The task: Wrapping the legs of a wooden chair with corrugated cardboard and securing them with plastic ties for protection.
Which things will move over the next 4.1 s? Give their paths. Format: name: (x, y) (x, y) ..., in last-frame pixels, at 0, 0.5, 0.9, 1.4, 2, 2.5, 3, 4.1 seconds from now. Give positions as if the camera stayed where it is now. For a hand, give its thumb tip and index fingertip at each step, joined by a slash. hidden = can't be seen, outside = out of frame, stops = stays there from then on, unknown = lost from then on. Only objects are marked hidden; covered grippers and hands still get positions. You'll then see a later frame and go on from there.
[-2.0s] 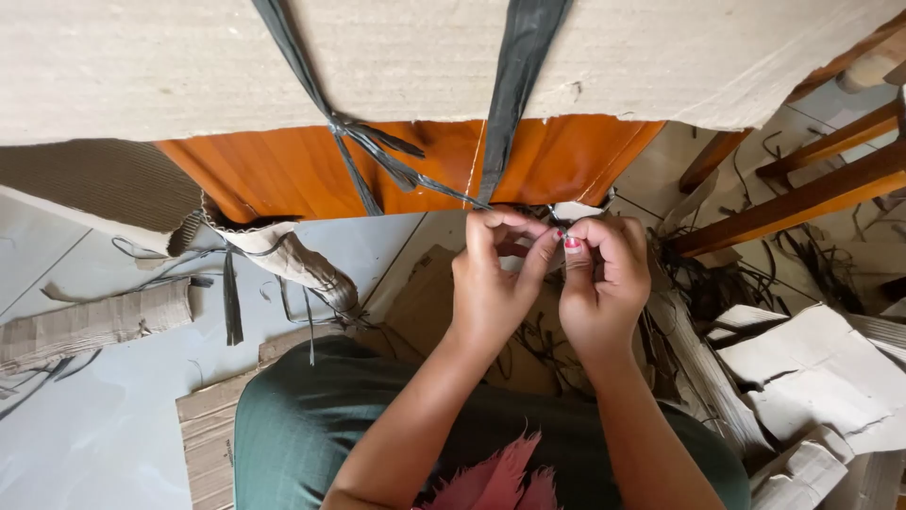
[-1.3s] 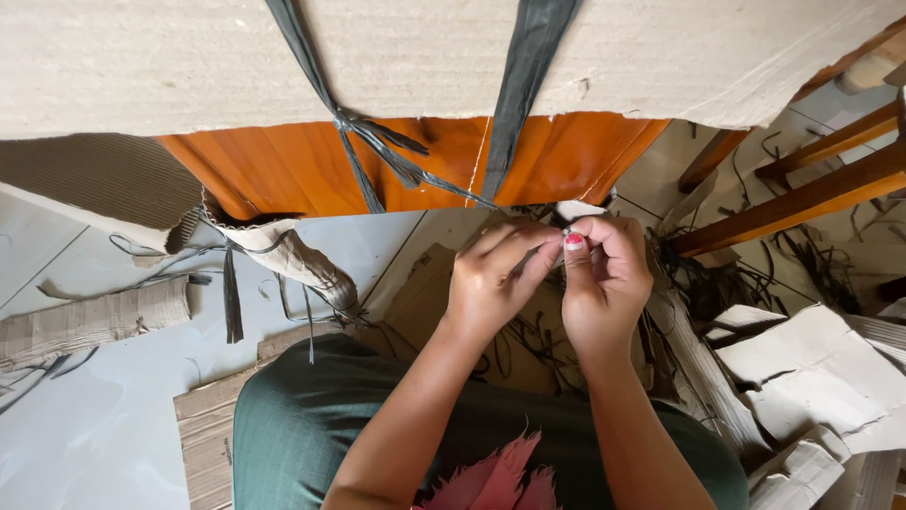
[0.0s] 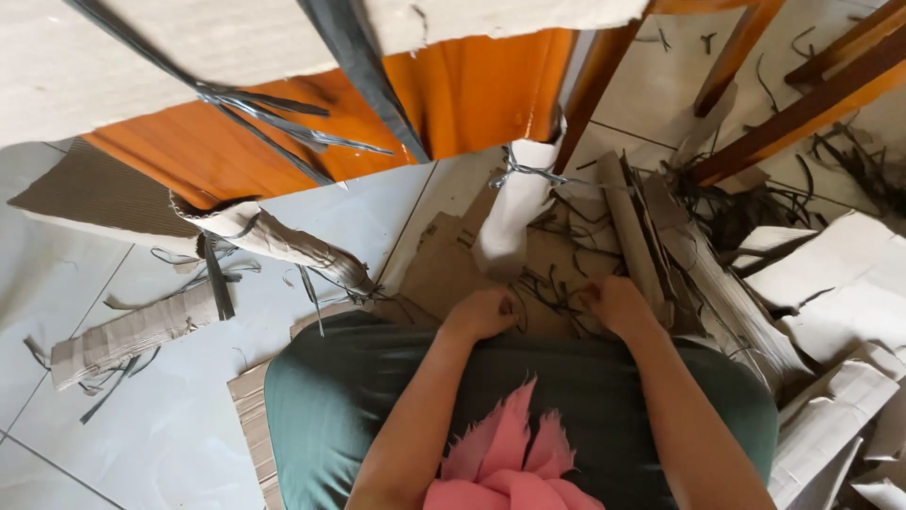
dark plastic tie: (555, 295) (536, 294) (532, 283) (546, 280) (552, 261) (525, 281) (571, 221) (485, 197)
corrugated cardboard sleeve: (515, 205) (515, 205) (515, 205) (515, 205) (515, 205) (515, 205) (520, 192) (518, 177)
left hand: (521, 317)/(515, 304) (521, 320)/(516, 316) (527, 278)/(522, 274) (523, 279)/(518, 275) (485, 252)/(492, 255) (481, 243)/(488, 242) (522, 231)/(494, 196) (473, 171)/(493, 148)
right hand: (583, 294)/(588, 295) (557, 291)/(558, 292) (538, 289)/(532, 283) (577, 282)/(567, 275) (643, 255)/(632, 258) (550, 310)/(549, 300) (640, 243)/(643, 235) (488, 203)/(504, 189)

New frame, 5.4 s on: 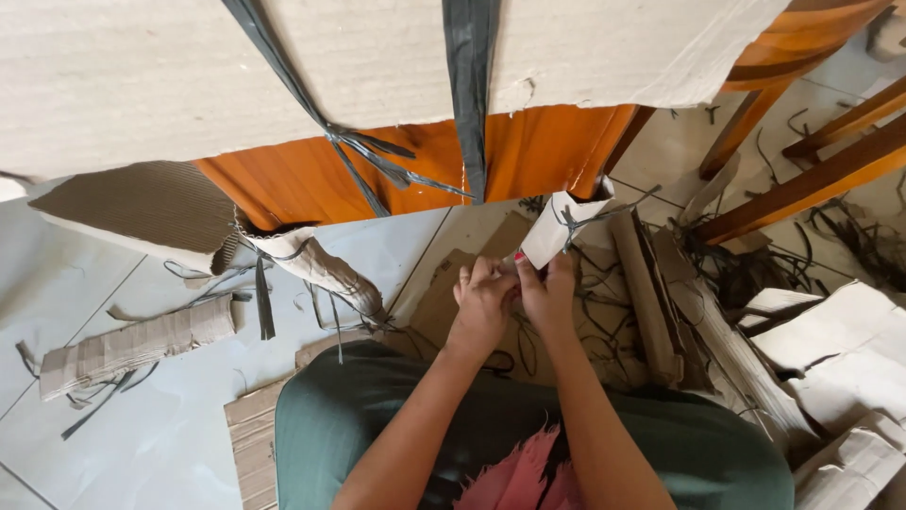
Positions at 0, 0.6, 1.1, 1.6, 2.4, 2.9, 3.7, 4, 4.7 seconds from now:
dark plastic tie: (512, 269) (546, 280) (541, 268) (518, 290) (518, 263) (513, 250) (514, 268) (511, 272) (526, 255)
left hand: (515, 290)/(517, 291) (533, 290)/(545, 298) (522, 274)/(541, 262) (535, 276)/(550, 267) (504, 252)/(510, 250) (499, 234)/(503, 225) (493, 260)/(505, 264) (464, 238)/(479, 234) (473, 198)/(485, 213)
right hand: (523, 258)/(536, 247) (558, 267)/(545, 257) (550, 277)/(542, 272) (526, 297)/(521, 289) (549, 273)/(536, 275) (530, 269)/(531, 271) (526, 270)/(526, 268) (518, 284)/(530, 284) (557, 267)/(554, 270)

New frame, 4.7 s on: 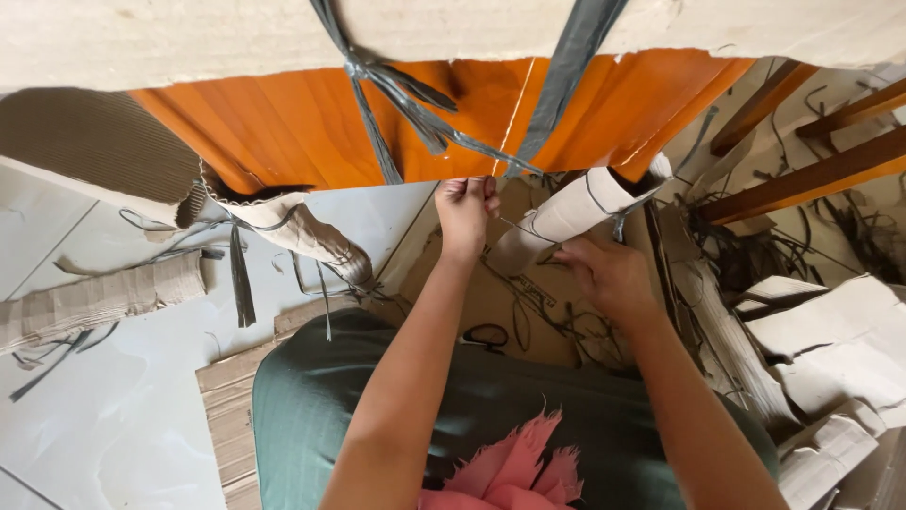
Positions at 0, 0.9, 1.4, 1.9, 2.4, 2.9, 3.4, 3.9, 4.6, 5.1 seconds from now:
dark plastic tie: (534, 234) (540, 246) (540, 246) (535, 263) (542, 242) (553, 237) (542, 234) (540, 241) (540, 242) (527, 239)
left hand: (478, 165)/(491, 184) (516, 220)/(536, 231) (559, 240)/(572, 243) (558, 248)/(562, 245) (554, 261)/(559, 259) (549, 249)/(549, 256) (536, 244)/(535, 248) (546, 277)/(573, 250) (496, 225)/(489, 224) (498, 301)/(490, 293)
right hand: (568, 250)/(564, 253) (557, 252)/(569, 264) (579, 238)/(573, 237) (558, 268)/(574, 269) (545, 249)/(558, 257) (564, 261)/(565, 256) (550, 263)/(547, 257) (560, 250)/(549, 251) (576, 247)/(574, 247) (549, 306)/(556, 303)

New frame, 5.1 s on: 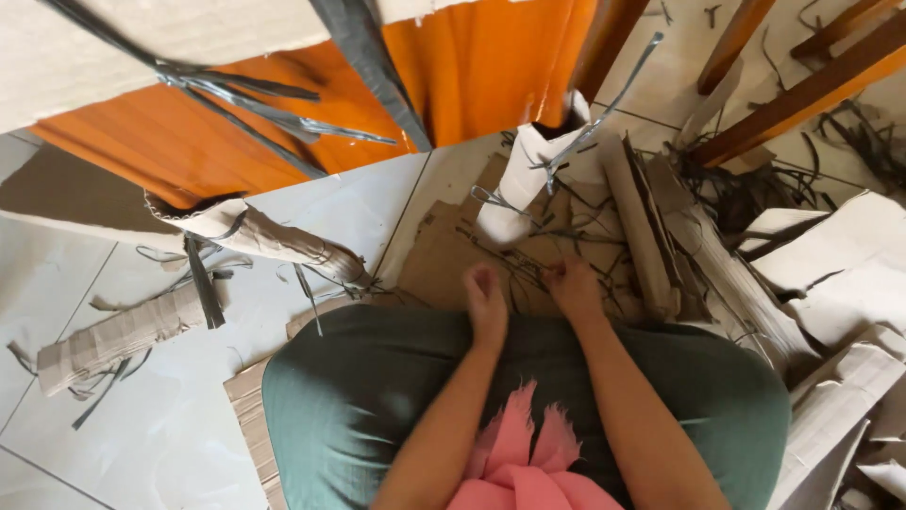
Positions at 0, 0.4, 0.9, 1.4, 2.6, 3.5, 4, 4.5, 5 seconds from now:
thin dark plastic tie: hidden (540, 281) (552, 273) (556, 280) (515, 274) (505, 176) (519, 237) (511, 258) (507, 251)
left hand: (492, 273)/(484, 267) (547, 342)/(548, 330) (534, 332)/(530, 333) (530, 278)/(551, 277) (462, 253)/(475, 252) (459, 194)/(444, 155) (461, 234)/(472, 230) (497, 255)/(499, 274) (502, 251)/(505, 265)
right hand: (547, 272)/(554, 267) (505, 299)/(518, 304) (550, 267)/(549, 271) (555, 277)/(555, 284) (543, 292)/(547, 290) (567, 177)/(566, 172) (556, 220)/(549, 207) (517, 260)/(525, 248) (509, 262)/(507, 258)

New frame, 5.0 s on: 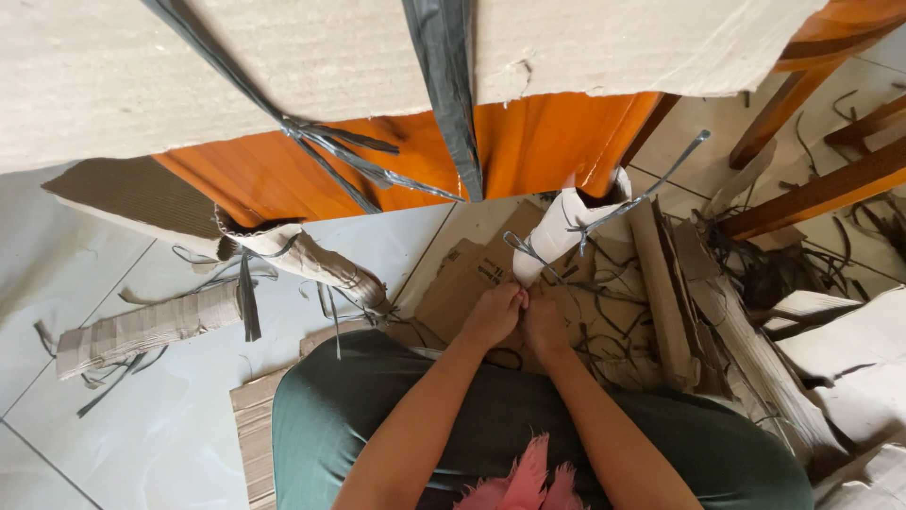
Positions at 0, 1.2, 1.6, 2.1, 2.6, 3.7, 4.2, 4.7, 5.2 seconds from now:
thin dark plastic tie: (525, 293) (531, 292) (530, 299) (540, 293) (550, 288) (527, 288) stops
left hand: (522, 292)/(522, 306) (526, 290)/(541, 282) (531, 291)/(552, 297) (528, 290)/(542, 291) (530, 284)/(547, 292) (520, 279)/(528, 283) (518, 282)/(530, 287) (518, 285)/(521, 294) (506, 284)/(520, 281)
right hand: (526, 304)/(525, 299) (532, 296)/(523, 295) (536, 312)/(527, 317) (563, 301)/(559, 292) (561, 277)/(559, 287) (530, 293)/(535, 287) (531, 286)/(530, 283) (525, 280)/(527, 284) (541, 282)/(528, 285)

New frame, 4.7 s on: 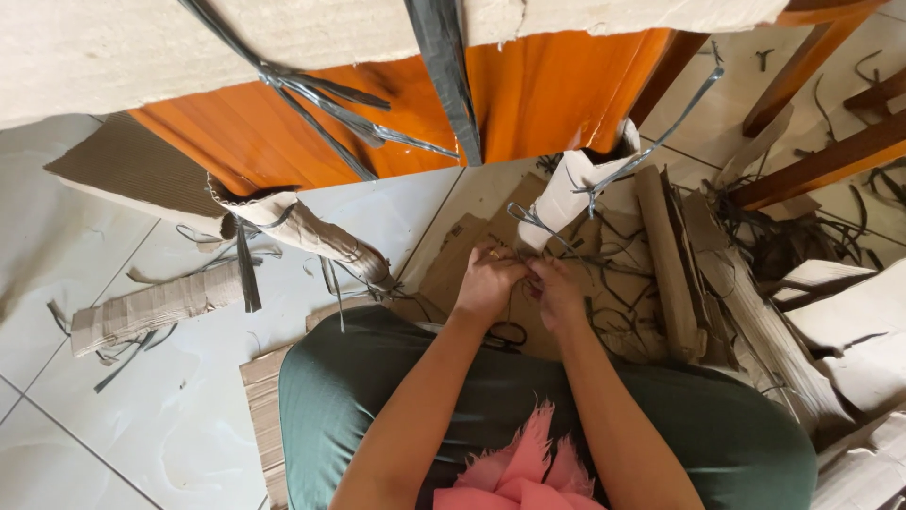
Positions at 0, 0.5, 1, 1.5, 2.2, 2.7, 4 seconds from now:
left hand: (522, 267)/(525, 276) (509, 266)/(524, 263) (494, 254)/(497, 241) (490, 248)/(497, 242) (527, 260)/(535, 263) (521, 261)/(528, 260) (535, 272)/(534, 265)
right hand: (530, 261)/(531, 265) (546, 264)/(532, 267) (562, 269)/(558, 276) (569, 236)/(573, 234) (553, 235)/(560, 239) (573, 254)/(571, 266) (541, 276)/(543, 266)

